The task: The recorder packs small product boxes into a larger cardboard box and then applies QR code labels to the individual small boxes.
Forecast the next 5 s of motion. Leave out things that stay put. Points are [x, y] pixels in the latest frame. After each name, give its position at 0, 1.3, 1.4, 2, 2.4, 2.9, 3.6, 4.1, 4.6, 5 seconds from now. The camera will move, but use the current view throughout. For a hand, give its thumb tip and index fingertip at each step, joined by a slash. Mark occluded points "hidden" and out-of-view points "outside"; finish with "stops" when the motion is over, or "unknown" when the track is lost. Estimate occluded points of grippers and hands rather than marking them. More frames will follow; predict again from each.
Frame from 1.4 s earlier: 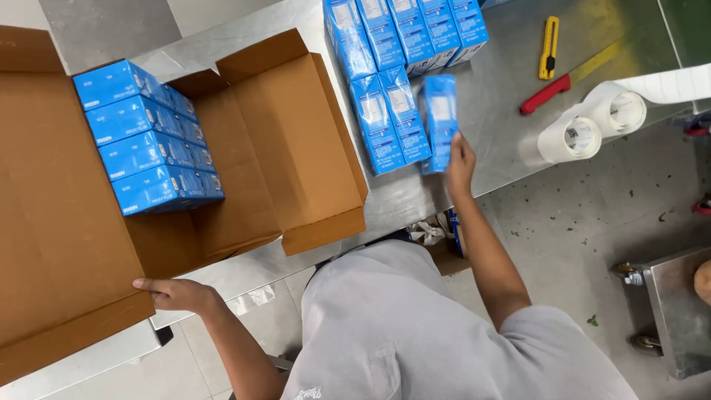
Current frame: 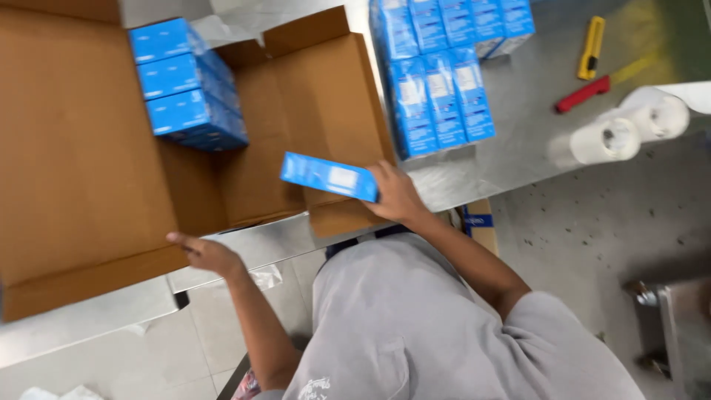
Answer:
large brown cardboard box: [194, 161] [217, 163] [208, 165] [188, 151] [190, 154] [220, 138] [219, 133] [213, 141] [196, 155] [163, 185]
blue milk carton: [329, 177] [507, 97] [505, 92] [521, 77] stops
blue milk carton: [194, 118] [194, 118] [194, 118] [187, 116] [225, 130] [469, 191] [576, 137] [553, 85] [577, 2] [577, 2]
blue milk carton: [183, 78] [183, 78] [183, 78] [183, 78] [183, 78] [183, 78] [183, 78] [183, 78] [183, 78] [162, 103]
left hand: [172, 236]/[174, 229] [175, 241]/[186, 224] [176, 241]/[198, 233] [176, 228]/[169, 220] [164, 226]/[173, 215] [166, 225]/[185, 222] [169, 225]/[164, 221] [156, 229]/[183, 223] [166, 258]/[191, 247] [152, 277]/[186, 266]
right hand: [363, 198]/[366, 172] [519, 100]/[514, 92] [515, 96]/[509, 88] [193, 153]/[168, 108] [249, 146]/[238, 115] [492, 208]/[509, 182] [555, 149]/[567, 148] [550, 98]/[546, 90] [351, 79]/[361, 49] [165, 143]/[126, 93]

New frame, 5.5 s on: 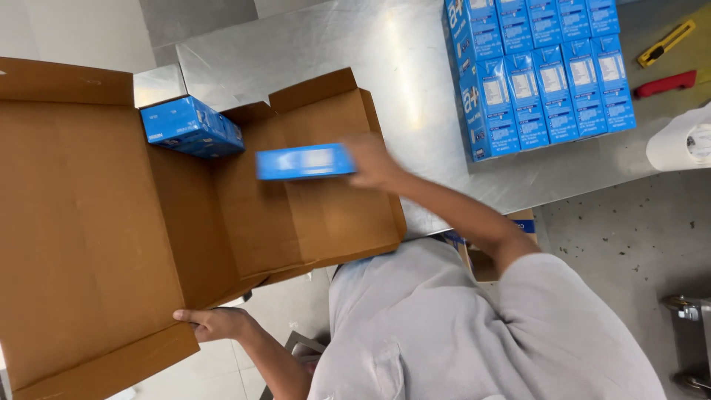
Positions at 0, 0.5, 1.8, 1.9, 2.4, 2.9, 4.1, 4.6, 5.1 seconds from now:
large brown cardboard box: [194, 217] [203, 208] [187, 196] [191, 193] [186, 190] [203, 193] [200, 195] [205, 189] [376, 148]
blue milk carton: [306, 162] [432, 116] [432, 11] [438, 48] stops
blue milk carton: [191, 127] [191, 127] [191, 127] [191, 127] [152, 114] [338, 161] [448, 146] [453, 124] [451, 131]
left hand: [176, 316]/[183, 304] [181, 313]/[187, 295] [175, 296]/[210, 292] [176, 290]/[194, 272] [170, 292]/[177, 276] [167, 291]/[190, 274] [162, 299]/[169, 290] [164, 302]/[172, 294] [348, 189]/[337, 179]
right hand: [344, 174]/[339, 154] [405, 139]/[436, 110] [434, 58]/[410, 14] [395, 58]/[391, 16] [197, 144]/[174, 106] [376, 186]/[379, 161] [427, 197]/[437, 149] [452, 176]/[452, 137] [645, 144]/[679, 133]

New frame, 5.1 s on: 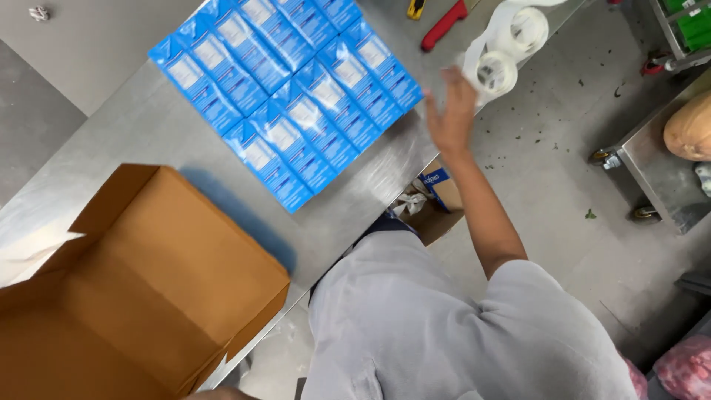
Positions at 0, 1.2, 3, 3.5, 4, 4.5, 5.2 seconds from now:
large brown cardboard box: [128, 300] outside stops
roll of white QR code labels: [490, 73] [298, 235] [317, 252] [328, 237] [338, 234] [344, 232] [381, 202]
blank white label backing strip: hidden hidden [212, 248] [202, 265] [203, 302] [177, 323] [220, 346]
left hand: [115, 362]/[110, 350] [263, 267]/[252, 240] [126, 281]/[134, 251] unknown
right hand: [423, 97]/[441, 73] [293, 301]/[280, 287] [319, 263]/[321, 252] [300, 268]/[285, 231] [278, 266]/[276, 257] [276, 258]/[287, 250] [279, 281]/[271, 276]

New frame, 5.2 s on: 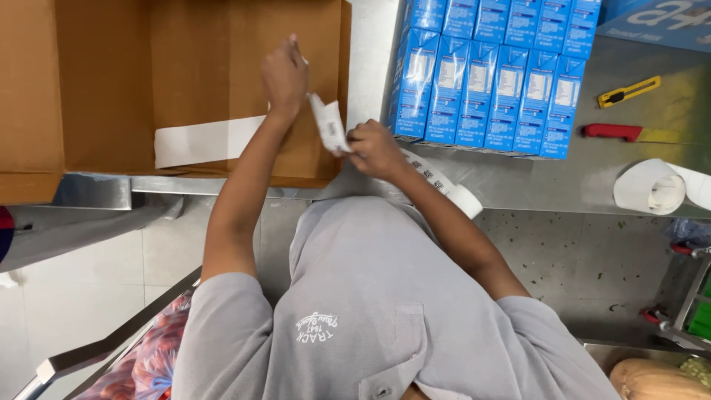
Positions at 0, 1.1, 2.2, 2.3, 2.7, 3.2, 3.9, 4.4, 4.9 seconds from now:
roll of white QR code labels: [450, 194] [445, 191] [449, 201] [451, 200] [432, 186] [462, 173] [363, 118] [407, 118] [453, 148]
blank white label backing strip: [239, 136] [319, 112] [353, 120] [355, 121] [452, 103] [455, 188] [457, 240] [457, 240] hidden
left hand: [296, 39]/[298, 54] [266, 8]/[274, 52] [329, 64]/[328, 94] [332, 64]/[331, 90] [392, 100]/[424, 46] [446, 123]/[450, 91] [264, 0]/outside [387, 58]/[400, 68] [444, 150]/[447, 141]
right hand: [344, 150]/[344, 139] [339, 153]/[366, 105] [370, 138]/[378, 95] [368, 139]/[380, 90] [449, 95]/[439, 85] [615, 169]/[621, 166] [470, 243]/[493, 262] [466, 187]/[506, 158] [473, 139]/[501, 122]

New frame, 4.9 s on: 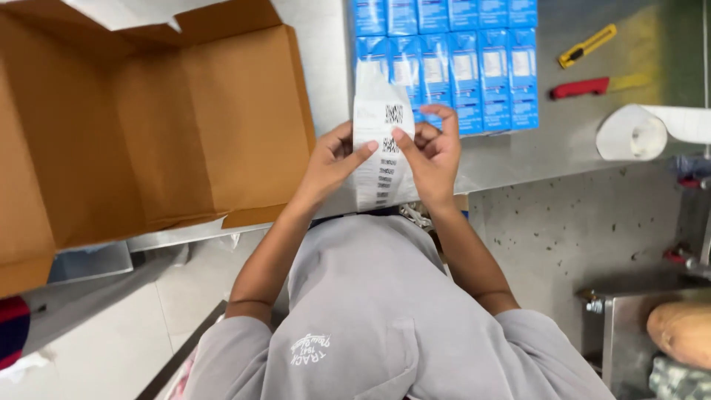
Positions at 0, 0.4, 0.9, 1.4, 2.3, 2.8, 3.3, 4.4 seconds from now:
roll of white QR code labels: [382, 144] [369, 156] [363, 171] [365, 176] [367, 176] [329, 151] [358, 165] [348, 145]
white QR code sticker: [383, 113] [364, 127] [349, 133] [350, 146] [356, 140] [417, 87] [377, 107] [366, 98]
left hand: [375, 149]/[379, 138] [360, 152]/[360, 143] [361, 159]/[360, 148] [361, 158]/[359, 149] [359, 161]/[358, 152] [307, 151]/[294, 125] [373, 102]/[377, 102] [333, 82]/[323, 60]
right hand: [399, 132]/[422, 109] [373, 145]/[376, 136] [366, 156]/[366, 146] [371, 148]/[371, 145] [366, 153]/[363, 151] [433, 98]/[428, 98] [394, 132]/[392, 128] [377, 140]/[375, 108]

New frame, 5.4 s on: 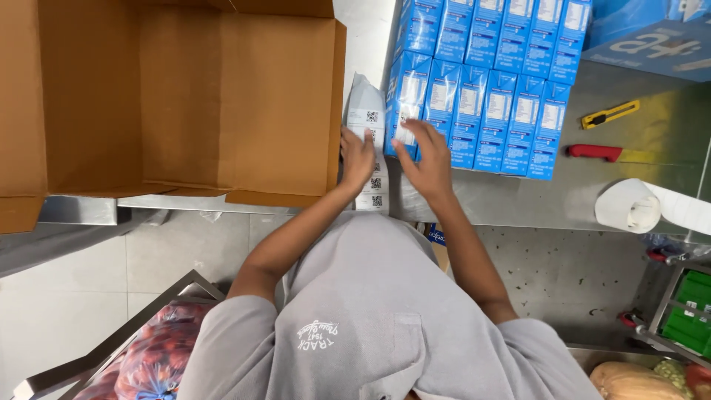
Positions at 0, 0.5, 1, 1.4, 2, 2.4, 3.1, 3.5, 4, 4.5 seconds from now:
roll of white QR code labels: [369, 144] [378, 161] [403, 185] [406, 187] [398, 199] [387, 198] [412, 178] stops
white QR code sticker: [407, 124] [445, 150] [445, 150] [445, 150] [445, 150] [445, 150] [445, 150] hidden hidden hidden
white QR code sticker: [366, 117] [371, 118] [397, 153] [398, 155] [385, 160] [375, 154] [446, 125] [451, 150] stops
left hand: [369, 131]/[343, 124] [369, 128]/[365, 122] [390, 164]/[388, 154] [384, 177]/[383, 168] [382, 179]/[382, 170] [376, 175]/[376, 169] [362, 167]/[354, 146] [444, 130]/[447, 140] [456, 140]/[458, 135] [451, 138]/[448, 107]
right hand: [396, 142]/[405, 125] [411, 179]/[417, 166] [410, 167]/[423, 150] [395, 178]/[400, 170] [391, 178]/[392, 170] [382, 177]/[384, 168] [457, 132]/[451, 133] [466, 169]/[468, 167] [458, 175]/[461, 170] [457, 182]/[456, 171]

